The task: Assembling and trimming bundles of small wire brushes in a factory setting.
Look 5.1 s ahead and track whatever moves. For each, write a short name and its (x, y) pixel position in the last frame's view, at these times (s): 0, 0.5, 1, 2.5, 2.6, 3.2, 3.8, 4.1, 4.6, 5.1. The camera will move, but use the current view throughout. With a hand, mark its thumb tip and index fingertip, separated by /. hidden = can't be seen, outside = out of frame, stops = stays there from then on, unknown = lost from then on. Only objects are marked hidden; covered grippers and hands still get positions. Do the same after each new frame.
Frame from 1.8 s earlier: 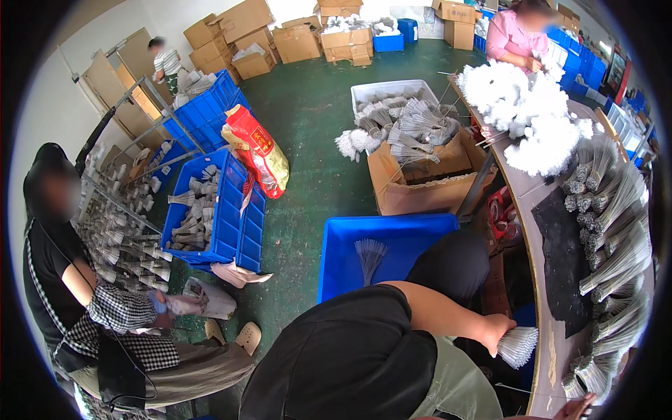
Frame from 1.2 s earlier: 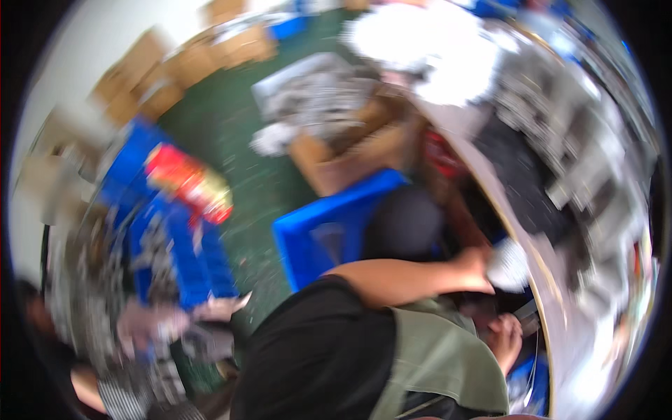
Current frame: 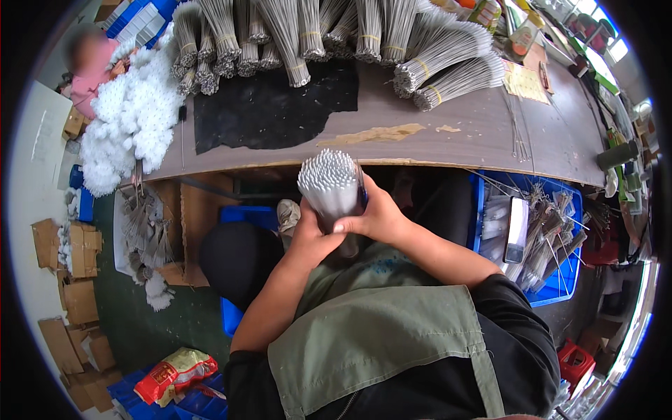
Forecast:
bundle of white-tipped wire brushes: (333, 195) (333, 214) (334, 218) (322, 223) (322, 223) (323, 223) (324, 223) (323, 219) (318, 216) (316, 215)
blue-handled thread snips: (362, 192) (371, 198) (369, 205) (365, 243) stops
left hand: (348, 226)/(323, 186) (357, 235)/(348, 201) (336, 209)/(336, 192) (316, 212)/(311, 196) (316, 212)/(311, 196) (321, 215)/(308, 198) (324, 217)/(309, 199) (323, 216)/(307, 196) (305, 207)/(299, 193) (319, 215)/(298, 196)
right hand: (333, 234)/(345, 165) (344, 243)/(336, 186) (348, 241)/(339, 189) (375, 250)/(376, 247) (375, 249)/(377, 247) (372, 249)/(369, 256) (371, 247)/(373, 251) stops

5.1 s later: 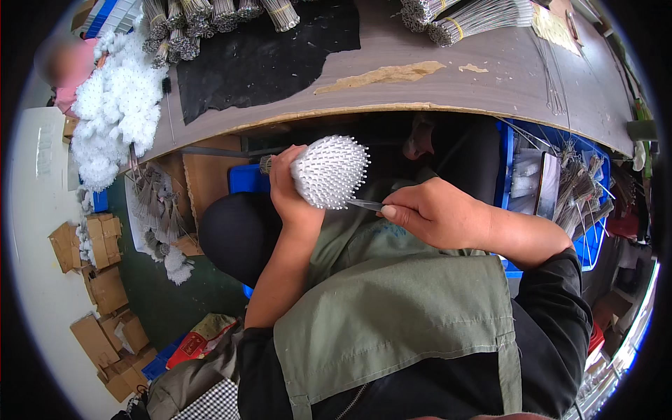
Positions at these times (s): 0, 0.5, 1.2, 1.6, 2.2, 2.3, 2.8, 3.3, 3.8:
blue-handled thread snips: (374, 207) (374, 203) (378, 196) (378, 196) (374, 196) (375, 194) (375, 182) (373, 180) (381, 180)
left hand: (327, 171)/(301, 152) (326, 169)/(302, 150) (329, 169)/(306, 150) (328, 169)/(306, 151) (330, 171)/(311, 151) (331, 172)/(312, 152) (331, 172)/(315, 151) stops
right hand: (386, 212)/(392, 217) (382, 211)/(394, 215) (391, 206)/(401, 203) (391, 205)/(398, 204) (390, 203)/(402, 202) (392, 202)/(402, 201) (394, 194)/(400, 188) (388, 189)/(402, 187) (399, 187)/(411, 183)

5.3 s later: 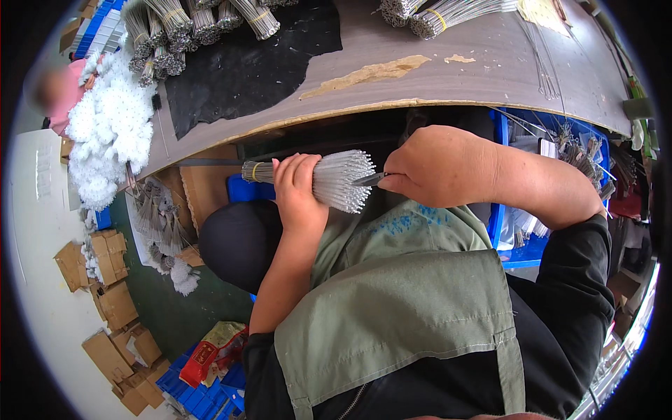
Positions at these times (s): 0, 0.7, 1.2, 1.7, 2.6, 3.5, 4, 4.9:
bundle of white-tipped wire brushes: (320, 178) (327, 181) (366, 164) (310, 207) (242, 254) (254, 268) (256, 209) (290, 133)
blue-handled thread snips: (375, 180) (330, 168) (341, 176) hidden hidden hidden hidden (430, 65)
single thin wire brush: hidden hidden hidden (269, 201) (254, 199) (229, 238) (198, 194) outside
left hand: (320, 179)/(317, 158) (339, 175)/(331, 163) (369, 188)/(350, 164) (347, 235)/(292, 202) (291, 254)/(246, 244) (295, 264)/(268, 250) (290, 215)/(260, 199) (307, 149)/(306, 116)
right hand: (392, 184)/(412, 181) (341, 176)/(320, 162) (352, 165)/(330, 172) (251, 177)/(258, 167) (123, 176)/(149, 188) (323, 277)/(330, 274) (327, 233)/(327, 230) (428, 62)/(424, 30)

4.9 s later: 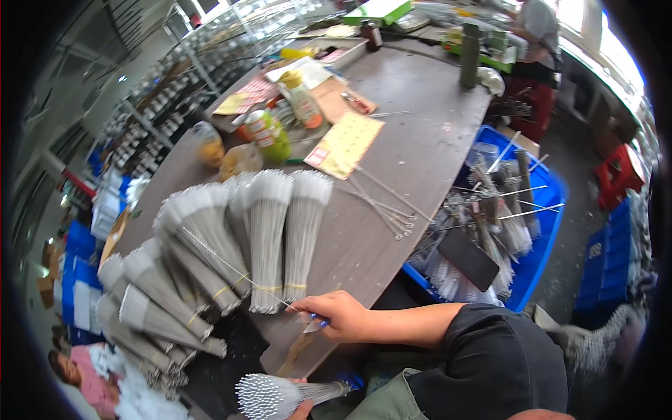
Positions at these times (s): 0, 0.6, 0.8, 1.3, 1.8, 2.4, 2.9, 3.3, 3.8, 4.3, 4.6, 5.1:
bundle of white-tipped wire brushes: (286, 396) (269, 368) (275, 370) (283, 371) (280, 367) stops
blue-handled thread snips: (315, 324) (316, 316) (316, 310) (306, 296) (297, 291) (295, 294) (293, 297) (293, 298) (296, 298) (299, 299) (302, 300) (303, 304)
single thin wire brush: (235, 268) (254, 274) (257, 269) (257, 261) (250, 259) (250, 270) (251, 280) (253, 280) hidden hidden hidden hidden
left hand: (304, 396)/(286, 382) (297, 385)/(294, 373) (298, 384)/(294, 371) (297, 377)/(272, 355) (282, 374)/(268, 351) (275, 368)/(263, 350) (274, 364)/(263, 349) (271, 364)/(260, 349) (272, 366)/(262, 349) (275, 366)/(262, 348) (281, 367)/(267, 350) (284, 369)/(272, 352)
right hand: (314, 321)/(292, 307) (319, 318)/(302, 306) (319, 313)/(303, 300) (307, 303)/(300, 291) (298, 298)/(297, 289) unknown

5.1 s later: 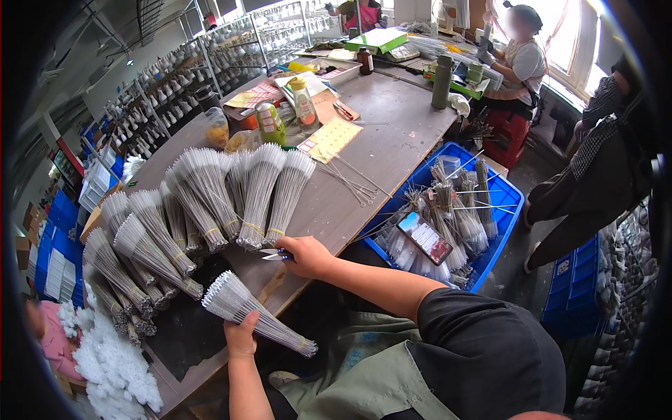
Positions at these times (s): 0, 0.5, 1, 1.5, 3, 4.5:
bundle of white-tipped wire brushes: (250, 312) (251, 310) (251, 313) (278, 356) (290, 341) (288, 351)
blue-handled thread snips: (279, 254) (315, 225) (340, 186) (267, 309) (312, 314) (306, 324)
left hand: (254, 314)/(244, 301) (258, 315)/(248, 301) (260, 318)/(249, 302) (287, 347)/(293, 339) (307, 341)/(301, 329) (290, 348)/(285, 337)
right hand: (283, 258)/(277, 246) (316, 229)/(310, 216) (347, 190)/(344, 183) (266, 317)/(261, 329) (312, 359)/(283, 321) (306, 360)/(282, 331)

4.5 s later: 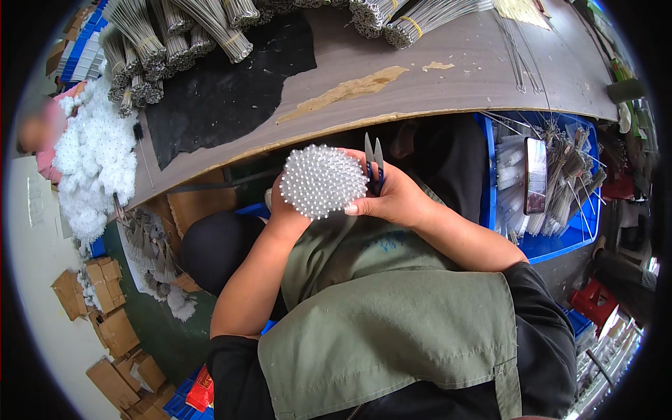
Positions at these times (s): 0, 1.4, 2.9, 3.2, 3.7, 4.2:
bundle of white-tipped wire brushes: (321, 184) (324, 182) (321, 168) (321, 165) (316, 176) (302, 162)
blue-handled thread snips: (374, 166) (385, 173) (390, 197) (392, 189) hidden hidden
left hand: (325, 179)/(326, 161) (321, 179)/(313, 163) (328, 166)/(331, 160) (328, 162)/(331, 153) (323, 166)/(323, 155) (321, 184)/(308, 146)
right hand: (343, 216)/(332, 154) (397, 184)/(390, 182) (401, 194)/(406, 197) (401, 185)/(404, 183) (371, 207)/(370, 211) (353, 210)/(346, 215)

